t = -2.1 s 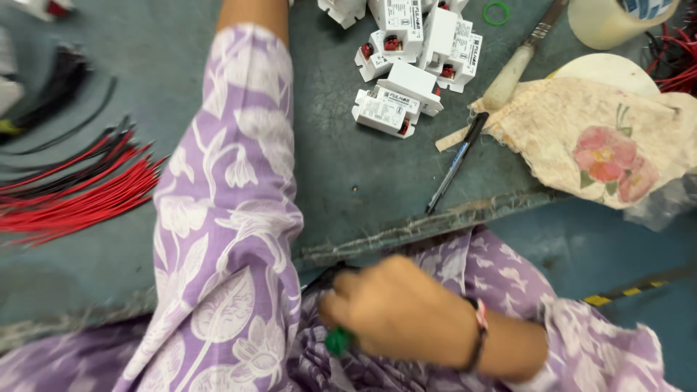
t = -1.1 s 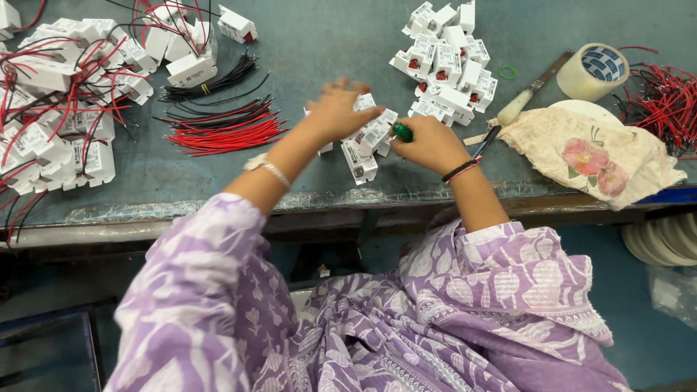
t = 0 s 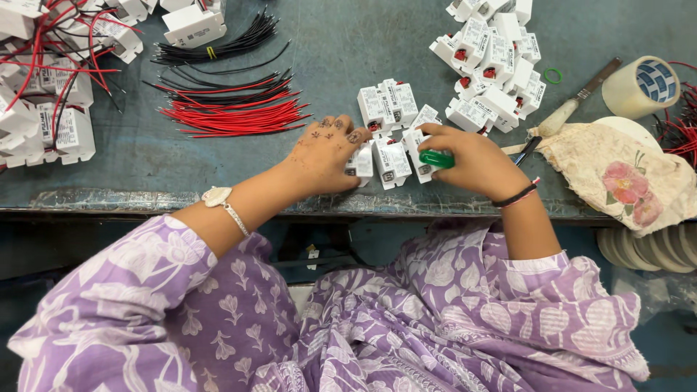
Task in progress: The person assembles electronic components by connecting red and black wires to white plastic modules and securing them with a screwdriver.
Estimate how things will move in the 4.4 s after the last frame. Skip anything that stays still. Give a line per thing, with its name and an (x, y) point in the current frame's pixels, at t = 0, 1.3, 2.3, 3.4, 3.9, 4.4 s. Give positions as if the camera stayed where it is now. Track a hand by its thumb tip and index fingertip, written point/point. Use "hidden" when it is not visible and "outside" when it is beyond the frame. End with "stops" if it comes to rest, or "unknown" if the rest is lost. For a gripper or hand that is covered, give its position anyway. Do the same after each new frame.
green-handled screwdriver: (436, 159) (427, 147) (398, 99) (435, 171) (449, 149) (434, 142)
white plastic module: (360, 160) (319, 150) (326, 148) hidden (325, 167) (325, 167)
white plastic module: (391, 161) hidden hidden (357, 169) (351, 161) (351, 161)
white plastic module: (419, 154) (377, 170) (391, 174) (374, 170) stops
white plastic module: (428, 119) (416, 164) (405, 171) stops
white plastic module: (399, 101) (399, 101) (392, 89) (427, 175) stops
left hand: (359, 182)/(369, 136) (383, 193)/(381, 145) (369, 201)/(380, 141) (346, 189)/(373, 139) (309, 151)/(317, 100) (264, 144)/(246, 77)
right hand: (435, 175)/(422, 150) (412, 167)/(427, 147) (399, 117)/(394, 91) (429, 197)/(427, 164) (430, 175)/(435, 143) (413, 153)/(420, 135)

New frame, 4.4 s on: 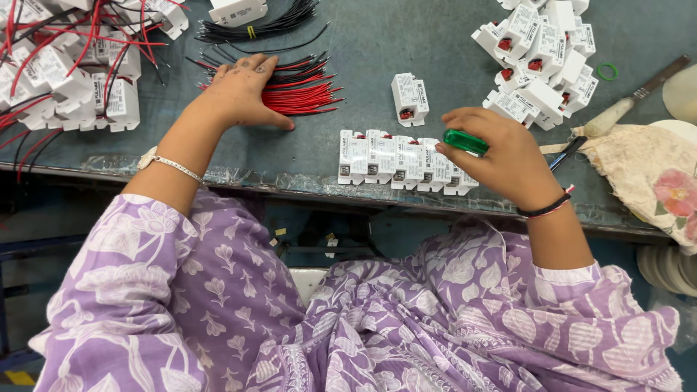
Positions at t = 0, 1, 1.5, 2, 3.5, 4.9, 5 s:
green-handled screwdriver: (465, 142) (474, 130) (397, 158) (386, 163) (422, 143) (452, 153) (462, 151)
red wire: hidden hidden (329, 171) (323, 170) (250, 168) stops
red wire: hidden hidden hidden hidden hidden (404, 140) (419, 163)
left hand: (287, 129)/(275, 59) (307, 113)/(304, 109) (317, 173)/(313, 167) (311, 172)/(308, 167) (310, 132)/(305, 122) (398, 134)/(396, 136) (395, 133)/(394, 137)
right hand: (441, 151)/(450, 133) (493, 104)/(476, 95) (400, 152)/(397, 150) (379, 162)/(383, 157) (419, 131)/(421, 136) (410, 154)/(418, 152) (416, 153)/(426, 153)

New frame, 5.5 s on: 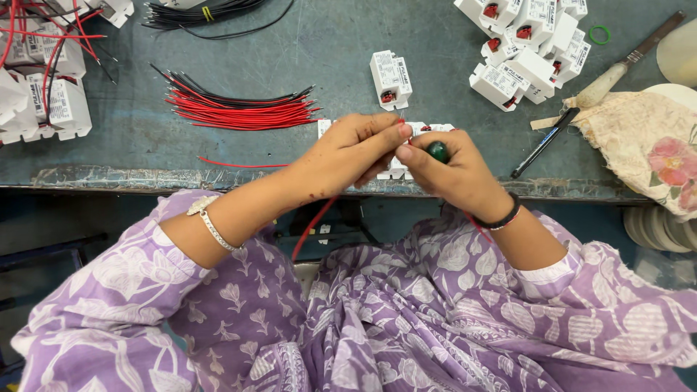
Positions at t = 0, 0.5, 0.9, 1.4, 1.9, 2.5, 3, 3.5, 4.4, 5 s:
green-handled screwdriver: (437, 152) (582, 104) (463, 126) (438, 148) (434, 145) (434, 152) (441, 148) (436, 151) (436, 120) (431, 139)
red wire: (314, 223) (273, 189) (346, 217) (394, 150) (403, 181) (375, 93) (370, 100) (312, 80) (397, 120) (254, 139)
red wire: (475, 223) (593, 137) (449, 177) (437, 187) (427, 181) (393, 113) (394, 112) hidden hidden (258, 128)
left hand: (402, 129)/(389, 158) (261, 7)/(259, 74) (409, 154)/(407, 175) (393, 115)/(403, 116) (391, 114)/(399, 103) (360, 67)/(367, 78) (365, 91)/(352, 44) (381, 149)/(389, 139) (385, 131)/(386, 125) (348, 174)/(344, 167)
right hand: (408, 149)/(417, 172) (679, 45)/(645, 78) (437, 109)/(430, 135) (415, 127)/(396, 150) (411, 126)/(398, 149) (404, 143)/(405, 175) (408, 143)/(419, 170) (404, 155)/(418, 178) (411, 113)/(422, 143) (454, 100)/(445, 137)

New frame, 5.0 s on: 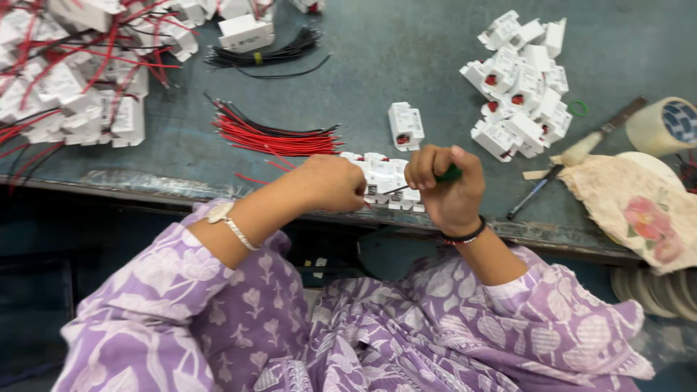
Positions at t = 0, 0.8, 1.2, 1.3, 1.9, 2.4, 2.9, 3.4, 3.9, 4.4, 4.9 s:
green-handled screwdriver: (438, 177) (421, 182) (422, 181) (422, 180) (417, 184) (408, 188) (409, 186) (447, 178) (442, 183) (434, 184) (441, 181)
red wire: (279, 166) (272, 166) (269, 167) (271, 167) (270, 166) (277, 165) (285, 163) (315, 169) stops
red wire: (281, 157) (276, 157) (277, 159) (278, 159) (278, 158) (291, 162) (296, 158) (310, 156) (319, 160) (326, 161) (324, 142)
left hand: (358, 204)/(353, 198) (354, 194)/(356, 189) (362, 194)/(362, 186) (362, 193)/(361, 185) (355, 189)/(356, 184) (365, 193)/(361, 188) (365, 192)/(361, 189) (392, 200)/(385, 194) (392, 198)/(383, 193) (385, 198)/(388, 194) (381, 183)/(376, 177)
right hand: (459, 147)/(450, 177) (434, 154)/(432, 181) (433, 154)/(431, 181) (435, 153)/(434, 181) (422, 161)/(425, 189) (407, 164)/(414, 189) (412, 162)/(417, 185) (462, 149)/(459, 179) (453, 155)/(454, 183) (438, 159)/(443, 188) (450, 153)/(450, 182)

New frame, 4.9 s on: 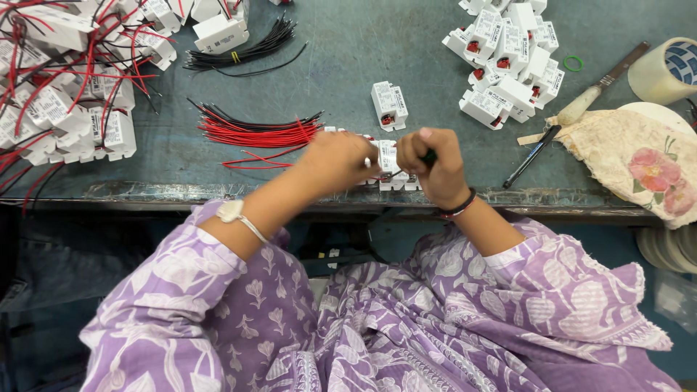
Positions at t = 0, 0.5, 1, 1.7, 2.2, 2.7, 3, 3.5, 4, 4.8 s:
green-handled screwdriver: (425, 159) (455, 145) (453, 148) (446, 153) (445, 153) (440, 154) (441, 153) (496, 129) (467, 120) (457, 138)
red wire: (304, 133) (288, 185) stops
red wire: hidden hidden hidden (396, 184) (401, 181) (405, 184) (409, 185) (430, 199) (331, 181) (332, 180)
left hand: (369, 168)/(363, 162) (284, 124)/(285, 122) (375, 163)/(369, 149) (390, 187)/(386, 183) (392, 182)/(385, 179) (395, 183)/(386, 181) (397, 184)/(388, 182) (406, 194)/(412, 180) (427, 192)/(420, 184) (424, 184)/(416, 179)
right hand: (430, 129)/(435, 159) (473, 108)/(469, 142) (462, 112)/(465, 145) (455, 117)/(458, 149) (452, 118)/(456, 150) (447, 122)/(450, 154) (447, 121)/(451, 153) (510, 94)/(494, 131) (480, 84)/(471, 122) (460, 104)/(461, 139)

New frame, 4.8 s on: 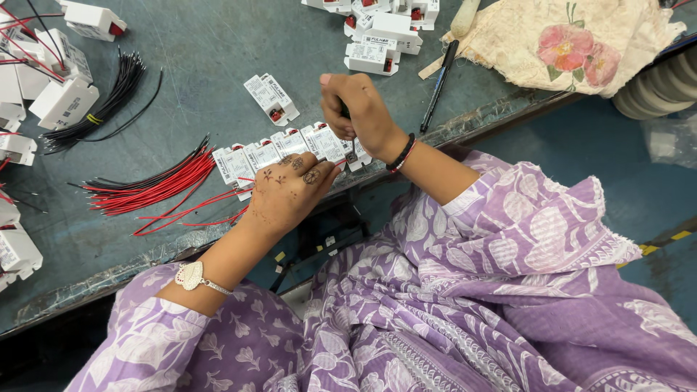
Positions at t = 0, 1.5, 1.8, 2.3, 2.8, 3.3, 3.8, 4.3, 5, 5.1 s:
green-handled screwdriver: (345, 112) (361, 106) (358, 109) (353, 124) (347, 118) (335, 111) (350, 97) (348, 118) (347, 120) (344, 121)
red wire: (240, 213) (239, 215) (240, 214) (248, 206) (247, 204) (292, 189) (339, 173) (333, 170) stops
left hand: (338, 172)/(329, 170) (331, 174)/(319, 175) (331, 175)/(320, 176) (338, 173)/(329, 171) (340, 174)/(330, 168) (315, 186)/(304, 178) (328, 187)/(327, 177) (330, 180)/(324, 174) stops
right hand: (328, 77)/(351, 111) (352, 64)/(366, 100) (350, 71)/(367, 106) (342, 89)/(359, 121) (334, 86)/(349, 116) (303, 112)/(337, 128) (314, 84)/(352, 108) (339, 69)/(358, 110) (334, 79)/(359, 116) (331, 81)/(357, 118)

